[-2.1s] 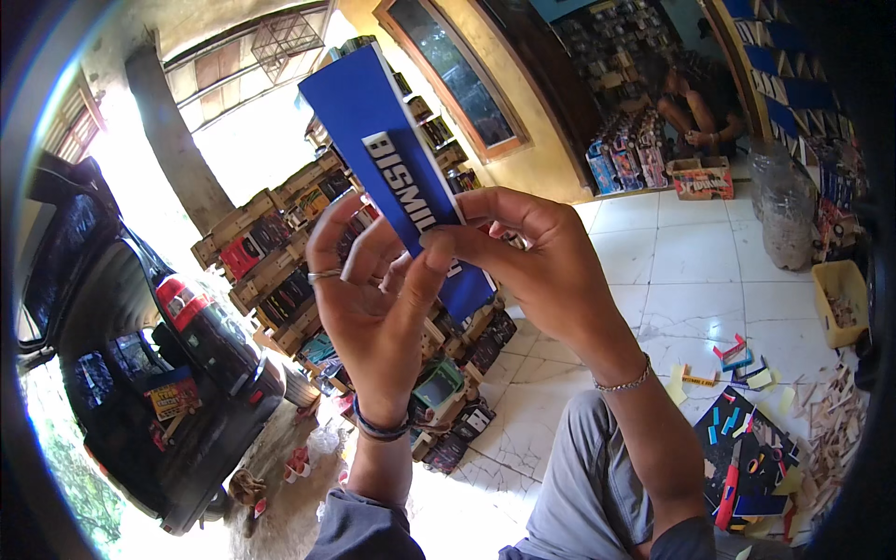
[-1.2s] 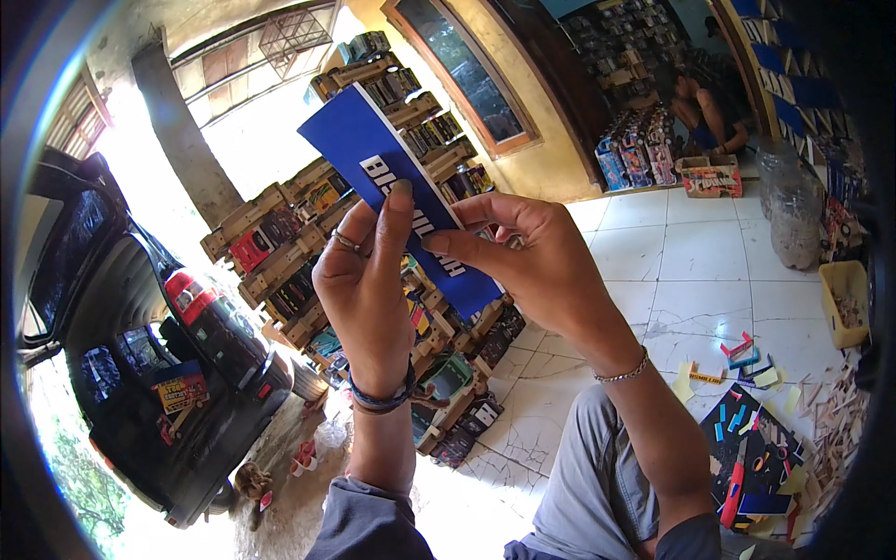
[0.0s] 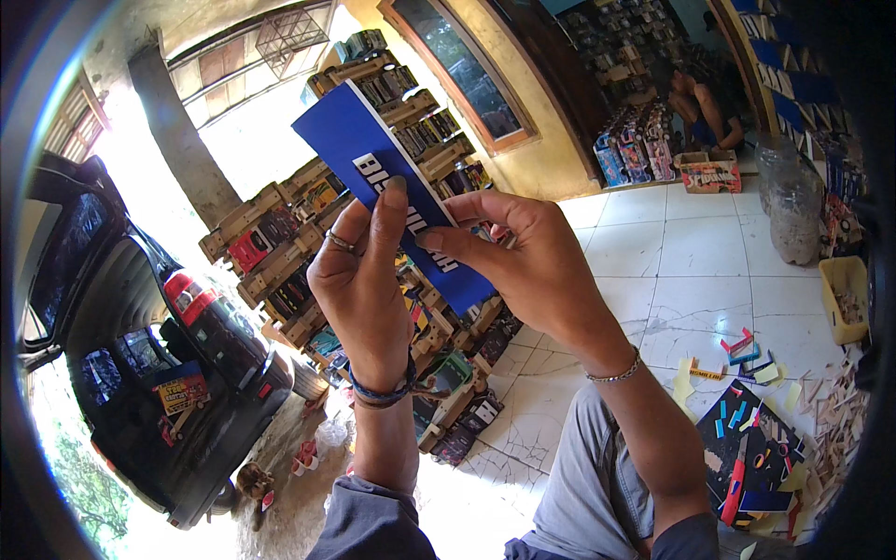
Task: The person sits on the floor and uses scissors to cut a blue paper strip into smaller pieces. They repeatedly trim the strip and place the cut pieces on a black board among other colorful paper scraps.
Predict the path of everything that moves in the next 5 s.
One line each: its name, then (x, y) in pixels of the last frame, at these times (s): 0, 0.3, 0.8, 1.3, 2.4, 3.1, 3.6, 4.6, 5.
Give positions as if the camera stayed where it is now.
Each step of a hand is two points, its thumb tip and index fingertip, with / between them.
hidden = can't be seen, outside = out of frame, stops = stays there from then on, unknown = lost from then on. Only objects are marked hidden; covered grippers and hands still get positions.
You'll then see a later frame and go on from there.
blue sticker strip on a small wooden frame: (393, 196) (394, 197) (410, 191) (428, 199) (461, 255) (574, 283) (722, 319) (771, 492) (757, 502)
left hand: (386, 204)/(384, 183) (386, 206)/(385, 184) (416, 225)/(400, 195) (451, 261)/(431, 218) (450, 309)/(483, 260) (562, 329)/(587, 320) (704, 351)/(713, 331) (740, 512)/(729, 510) (724, 520)/(717, 516)
right hand: (434, 243)/(432, 227) (435, 242)/(434, 228) (437, 230)/(442, 216) (459, 221)/(463, 219) (529, 231)/(521, 237) (596, 282)/(588, 279) (735, 325)/(733, 322) (753, 509)/(761, 508) (738, 518)/(743, 518)

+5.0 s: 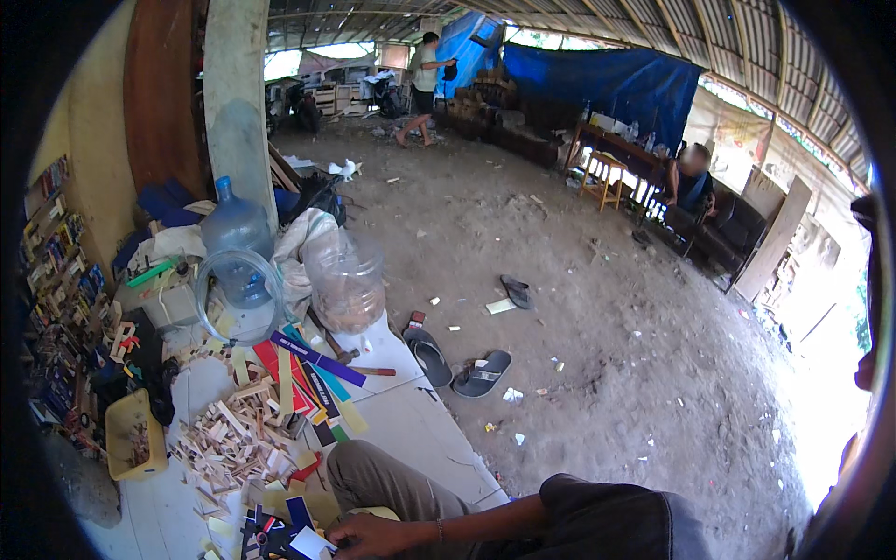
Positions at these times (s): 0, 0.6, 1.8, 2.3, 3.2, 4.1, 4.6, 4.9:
blue sticker strip on a small wooden frame: (314, 546) (315, 554) outside outside outside stops
right hand: (337, 559)/(333, 547) outside/(340, 556) outside outside outside outside stops

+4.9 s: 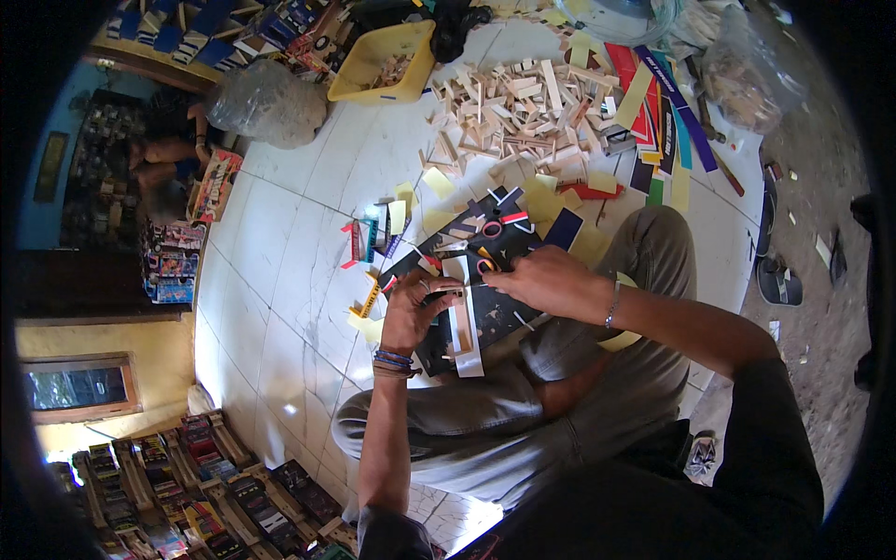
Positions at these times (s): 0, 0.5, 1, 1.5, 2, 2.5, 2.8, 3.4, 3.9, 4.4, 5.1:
red utility knife: (487, 281) (481, 281) (485, 282) (508, 312) (490, 343) (490, 343) (485, 339) (490, 341) (529, 339) (547, 339) (523, 309)
left hand: (453, 300)/(455, 283) (454, 299)/(450, 283) (451, 298)/(450, 283) (443, 291)/(421, 259) (471, 317)/(402, 264) (474, 315)/(404, 261) (473, 311)/(406, 258) (474, 308)/(406, 255) (454, 304)/(418, 263) (433, 306)/(427, 289) (478, 364)/(458, 359)
right hand: (511, 289)/(500, 281) (507, 282)/(495, 277) (515, 284)/(496, 276) (532, 320)/(508, 298) (516, 347)/(502, 332) (517, 343)/(503, 330) (521, 343)/(505, 328) (527, 346)/(505, 326) (526, 354)/(525, 310) (543, 351)/(553, 322) (531, 320)/(527, 297)

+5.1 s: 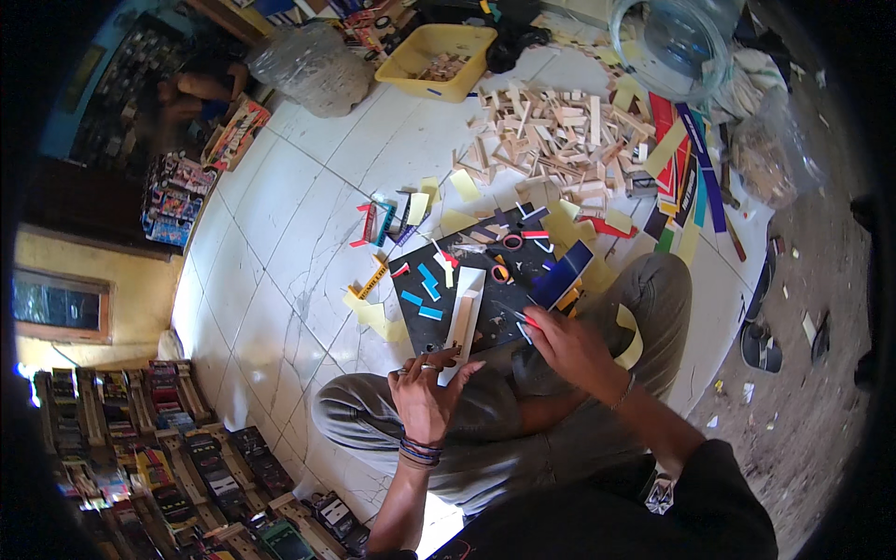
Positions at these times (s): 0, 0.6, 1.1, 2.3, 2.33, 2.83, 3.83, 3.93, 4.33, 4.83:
blue sticker strip on a small wooden frame: (462, 325) (463, 323) (464, 323) (465, 319) (465, 317) (469, 311) (462, 316) (462, 316) (466, 314) (473, 309)
red utility knife: (528, 321) (510, 303) (505, 301) (515, 307) (514, 309) (500, 337) (498, 340) (498, 341) (494, 337) (489, 347)
left hand: (472, 366)/(453, 357) (457, 307)/(454, 287) (461, 306)/(460, 289) (462, 300)/(459, 287) (463, 297)/(460, 284) (459, 303)/(419, 263) (464, 338)/(403, 288) (464, 338)/(404, 287) (467, 333)/(402, 281) (478, 324)/(401, 275)
right hand: (531, 333)/(531, 311) (517, 319)/(507, 300) (514, 314)/(507, 299) (534, 306)/(525, 294) (531, 308)/(525, 295) (520, 341)/(519, 325) (524, 360)/(500, 343) (524, 359)/(500, 343) (519, 356)/(506, 345) (530, 349)/(519, 337)

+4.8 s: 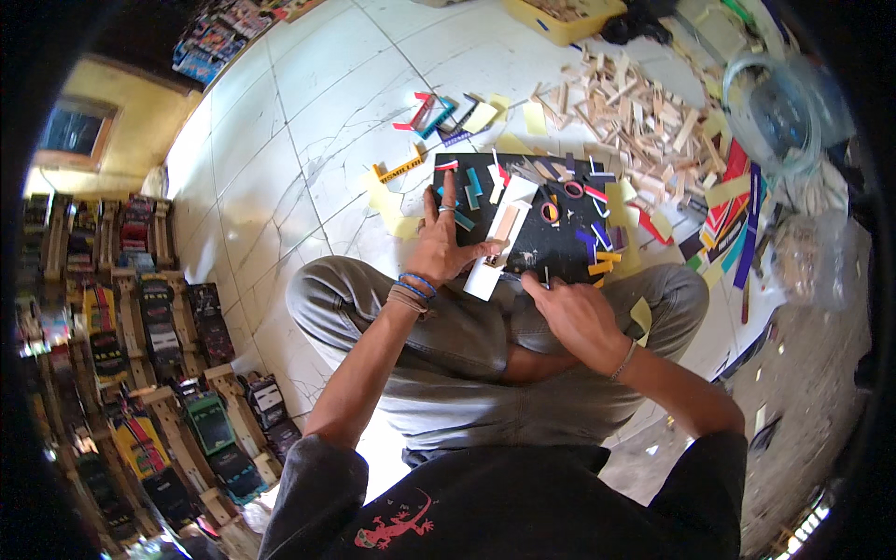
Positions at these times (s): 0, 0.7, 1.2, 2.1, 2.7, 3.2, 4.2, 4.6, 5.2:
blue sticker strip on a small wooden frame: (501, 237) (514, 248) (507, 213) (528, 217) (540, 219) (524, 233) (536, 216) (530, 207) (537, 210)
red utility knife: (522, 279) (580, 216) (574, 248) stops
curled yellow backing paper strip: (641, 319) (641, 319) (617, 348) (641, 282) (641, 282) (641, 282) (641, 282) hidden hidden
left hand: (499, 254)/(443, 172) (527, 224)/(528, 189) (513, 199)/(513, 184) (510, 194)/(484, 150) (499, 185)/(526, 163) (510, 219)/(554, 196) (516, 219)/(535, 196) (520, 207)/(534, 185) (524, 214)/(538, 188)
right hand: (544, 299)/(537, 283) (578, 226)/(599, 211) (623, 352)/(634, 334) (553, 212)/(526, 196) (554, 215)/(540, 197) (543, 227)/(525, 206) (538, 228)/(539, 216) (538, 211)/(571, 187) (544, 176)/(544, 171)

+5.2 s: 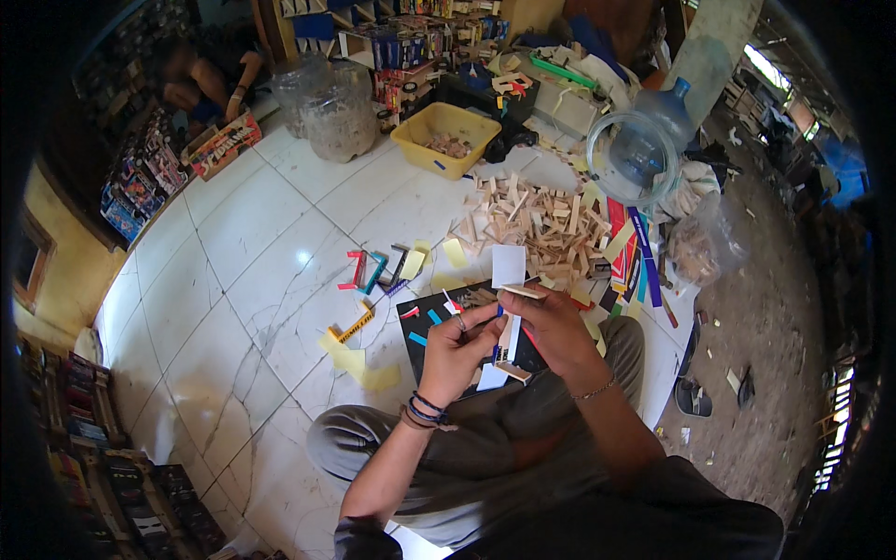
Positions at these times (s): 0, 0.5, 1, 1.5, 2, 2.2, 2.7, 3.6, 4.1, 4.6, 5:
blue sticker strip on a small wooden frame: (505, 322) (512, 314) (515, 302) (518, 299) (525, 301) (529, 296) (528, 304) (537, 326) (523, 316) (514, 315) (512, 317)
left hand: (497, 329)/(498, 307) (503, 331)/(506, 315) (508, 337)/(508, 311) (507, 339)/(512, 318) (519, 329)/(524, 310) (518, 325)/(522, 309) (517, 323)/(518, 310) (522, 345)/(538, 345) (516, 339)/(525, 332) (527, 345)/(523, 339) (521, 343)/(523, 331)
right hand: (507, 295)/(500, 292) (515, 284)/(508, 278) (518, 279)/(511, 274) (504, 311)/(503, 306) (528, 277)/(526, 280) (526, 287)/(529, 272) (529, 283)/(533, 269) (537, 316)/(528, 297) (525, 310)/(526, 303) (515, 317)/(517, 305) (515, 316)/(515, 307)

